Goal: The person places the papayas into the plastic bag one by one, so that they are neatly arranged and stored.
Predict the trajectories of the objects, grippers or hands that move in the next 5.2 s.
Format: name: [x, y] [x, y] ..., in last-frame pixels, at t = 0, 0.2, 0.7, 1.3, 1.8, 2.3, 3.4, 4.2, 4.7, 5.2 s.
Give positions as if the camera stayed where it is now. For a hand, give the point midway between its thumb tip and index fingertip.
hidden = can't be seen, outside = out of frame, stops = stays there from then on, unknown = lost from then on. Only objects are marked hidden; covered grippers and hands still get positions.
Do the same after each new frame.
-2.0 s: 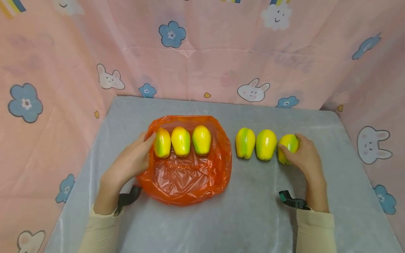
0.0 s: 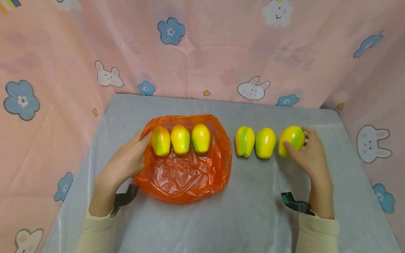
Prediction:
yellow-green papaya: [291, 141] [290, 139] [280, 137] [257, 141] [242, 141] [216, 145] [173, 162] [161, 170] stops
right hand: [299, 135] [298, 133] [289, 132] [265, 136] [249, 137] [224, 141] [179, 157] [167, 166] stops

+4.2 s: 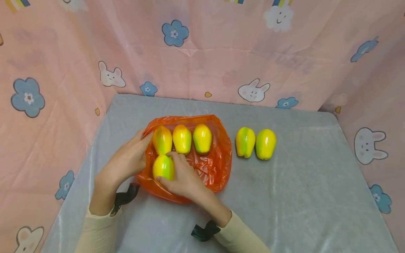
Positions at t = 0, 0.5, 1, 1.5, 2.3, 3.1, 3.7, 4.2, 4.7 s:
right hand: [168, 166] [168, 166] [169, 166] [170, 163] [191, 154] [233, 136] [260, 129] [269, 130] [270, 133]

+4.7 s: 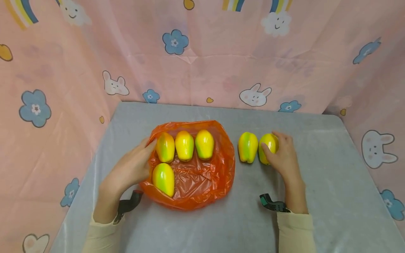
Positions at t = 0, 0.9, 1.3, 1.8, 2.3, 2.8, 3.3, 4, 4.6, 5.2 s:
yellow-green papaya: [268, 148] [268, 148] [269, 147] [270, 145] [270, 142] [266, 141] [255, 142] [242, 144] [226, 149] [211, 156]
right hand: [273, 138] [275, 141] [276, 140] [277, 138] [277, 135] [273, 134] [263, 134] [250, 137] [233, 144] [217, 150]

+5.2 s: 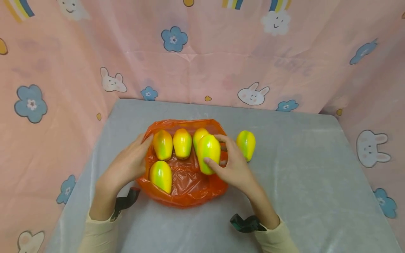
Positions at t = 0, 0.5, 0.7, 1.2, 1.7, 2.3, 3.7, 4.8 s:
yellow-green papaya: [209, 154] [195, 163] [190, 168] [185, 174] stops
right hand: [215, 148] [201, 157] [196, 161] [191, 167] [190, 170] [189, 170] [249, 135] [251, 140]

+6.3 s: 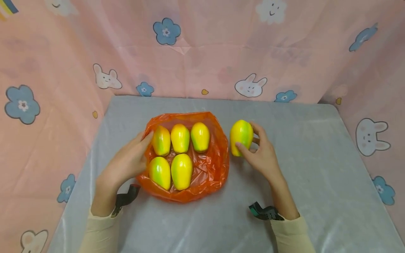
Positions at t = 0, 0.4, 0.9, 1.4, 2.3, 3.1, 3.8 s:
yellow-green papaya: [241, 138] [237, 140] [222, 145] [208, 155] [203, 167] stops
right hand: [248, 133] [244, 136] [229, 142] [213, 150] [208, 162] stops

